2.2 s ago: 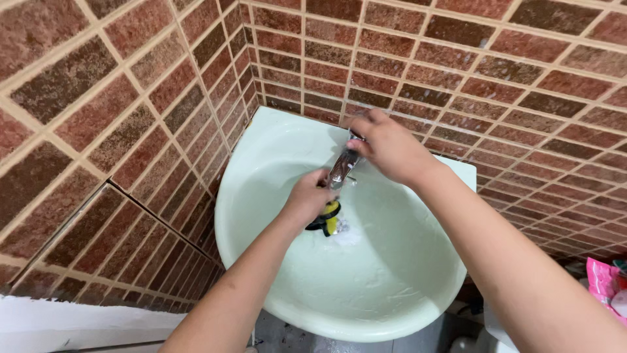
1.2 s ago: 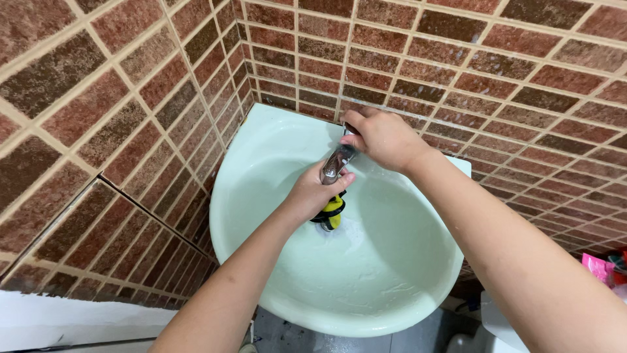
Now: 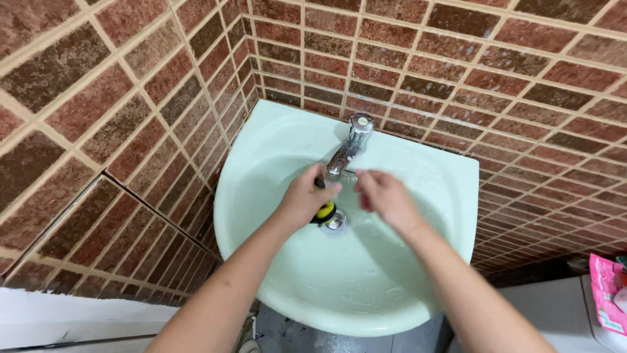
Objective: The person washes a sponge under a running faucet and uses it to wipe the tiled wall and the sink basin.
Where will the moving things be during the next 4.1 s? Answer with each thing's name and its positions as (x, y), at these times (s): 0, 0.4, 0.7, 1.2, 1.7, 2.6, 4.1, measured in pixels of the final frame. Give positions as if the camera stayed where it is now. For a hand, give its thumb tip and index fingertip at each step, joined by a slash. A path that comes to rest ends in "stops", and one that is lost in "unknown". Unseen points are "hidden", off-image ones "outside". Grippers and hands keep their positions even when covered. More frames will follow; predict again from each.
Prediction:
yellow and black sponge cloth: (324, 209) (323, 194) (319, 195) (322, 200) (326, 204) (320, 200) (394, 182)
left hand: (339, 187)/(329, 181) (293, 163)/(299, 167) (288, 174)/(290, 187) (307, 182)/(324, 190) (318, 175)/(329, 178) (303, 179)/(301, 185) (334, 179)/(334, 180)
right hand: (357, 168)/(356, 181) (332, 172)/(314, 177) (325, 178)/(312, 176) (318, 185)/(314, 179) (320, 173)/(319, 190) (330, 172)/(320, 177) (393, 180)/(396, 153)

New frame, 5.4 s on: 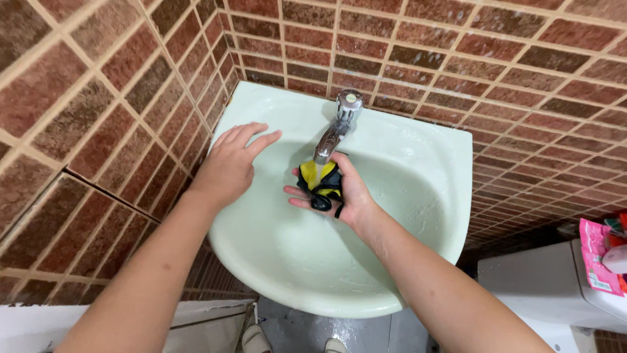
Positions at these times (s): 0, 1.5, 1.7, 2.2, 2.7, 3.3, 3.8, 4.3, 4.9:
yellow and black sponge cloth: (319, 183) (434, 90) (359, 174) (289, 170) (321, 119) (288, 134) (303, 123) (282, 112) (242, 115)
left hand: (244, 166)/(277, 134) (343, 155)/(333, 168) (313, 165)/(302, 162) (295, 174)/(291, 144) (326, 127)/(323, 106) (295, 118)/(298, 106) (303, 105)/(297, 95) (271, 122)/(285, 108) (236, 139)/(243, 122)
right hand: (332, 152)/(299, 165) (414, 68)/(431, 74) (342, 187)/(343, 166) (309, 149)/(288, 156) (350, 151)/(341, 161) (344, 121)/(346, 95) (333, 114)/(356, 95) (362, 127)/(374, 122) (359, 135)/(373, 122)

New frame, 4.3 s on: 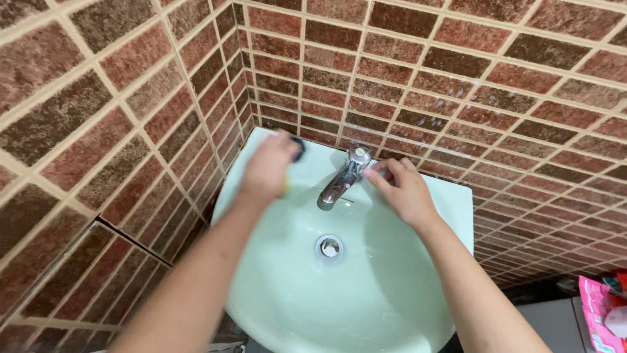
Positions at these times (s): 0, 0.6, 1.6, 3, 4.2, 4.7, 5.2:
yellow and black sponge cloth: (291, 159) (253, 161) (280, 236) (325, 232) (303, 213) (315, 219) (317, 247)
left hand: (280, 167)/(294, 155) (247, 183)/(254, 168) (317, 213)/(313, 185) (309, 201)/(317, 200) (289, 215)/(310, 206) (300, 204)/(321, 205) (312, 203)/(327, 211)
right hand: (367, 177)/(377, 172) (364, 184)/(377, 172) (346, 174)/(352, 141) (336, 195)/(311, 209) (291, 208)/(292, 201) (312, 200)/(314, 204) (306, 222)/(315, 218)

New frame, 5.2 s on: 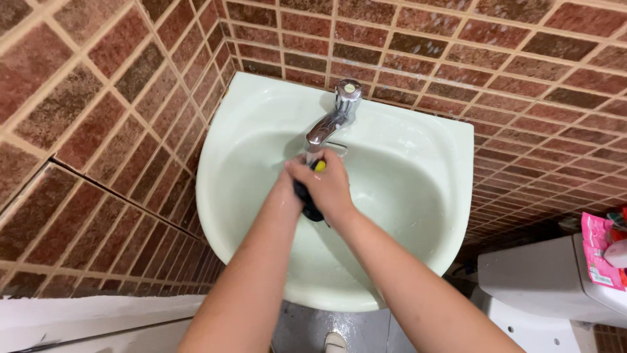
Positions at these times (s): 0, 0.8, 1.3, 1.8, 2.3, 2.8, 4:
yellow and black sponge cloth: (310, 193) (314, 187) (418, 119) outside outside outside outside
chrome faucet knob: (349, 91) (349, 91) (355, 93) (360, 88) (360, 86) (365, 84) (344, 79)
left hand: (304, 149)/(319, 157) (281, 130)/(285, 135) (373, 100)/(351, 77) (360, 108)/(357, 85) (357, 111)/(361, 86) (355, 109)/(369, 79) (242, 134)/(241, 83)
right hand: (295, 166)/(306, 162) (293, 156)/(294, 159) (403, 119)/(419, 79) outside outside outside outside

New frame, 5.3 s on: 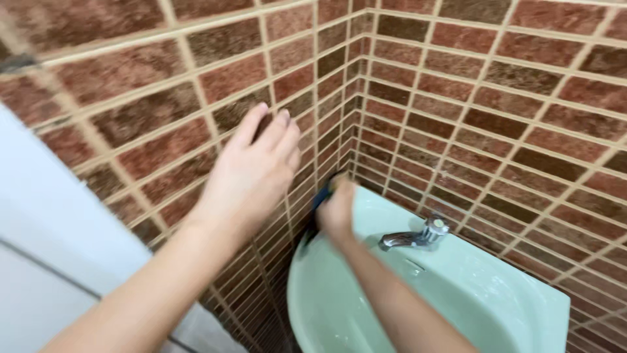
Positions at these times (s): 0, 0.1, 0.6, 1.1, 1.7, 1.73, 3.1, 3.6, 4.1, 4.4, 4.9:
yellow and black sponge cloth: (323, 199) (341, 180) (325, 143) (338, 136) (395, 190) (411, 195) (624, 323) (518, 254) (370, 190) (451, 224) (359, 194)
left hand: (279, 169)/(288, 143) (254, 179)/(275, 132) (239, 209)/(254, 169) (236, 209)/(265, 161) (308, 194)/(317, 163) (316, 194)/(326, 165) (493, 204)/(573, 148) (451, 189)/(492, 132) (353, 162)/(391, 129) (353, 173)/(374, 145) (355, 208)/(351, 178)
right hand: (329, 195)/(330, 182) (346, 176)/(355, 157) (319, 161)/(325, 132) (330, 158)/(337, 127) (414, 204)/(402, 199) (432, 212)/(417, 204) outside/(624, 313) (536, 265)/(520, 241) (379, 189)/(378, 189) (488, 245)/(466, 226) (372, 198)/(371, 195)

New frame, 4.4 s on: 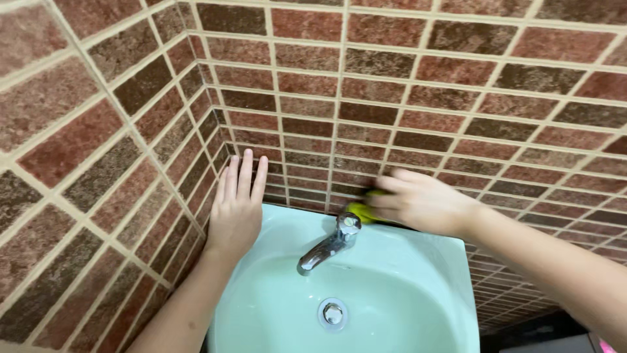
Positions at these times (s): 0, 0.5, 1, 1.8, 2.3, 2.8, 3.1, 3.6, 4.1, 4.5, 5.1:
yellow and black sponge cloth: (363, 209) (267, 208) (392, 241) (324, 313) (324, 313) (324, 313) (324, 313) (319, 314) (312, 290) (312, 295) (332, 297)
left hand: (249, 193)/(261, 156) (268, 224)/(254, 192) (263, 230)/(264, 203) (333, 280)/(319, 254) (340, 267)/(322, 253) (337, 266)/(320, 251) (337, 269)/(322, 254) (289, 275)/(280, 282) (290, 278)/(310, 292) (308, 268)/(322, 272) (329, 277)/(324, 276)
right hand: (399, 222)/(376, 209) (280, 212)/(279, 208) (403, 263)/(391, 232) (345, 238)/(357, 209) (348, 239)/(338, 223) (348, 246)/(334, 224) (346, 242)/(334, 226) (323, 314)/(325, 280) (319, 262)/(310, 271) (307, 266)/(313, 278) (333, 257)/(302, 261)

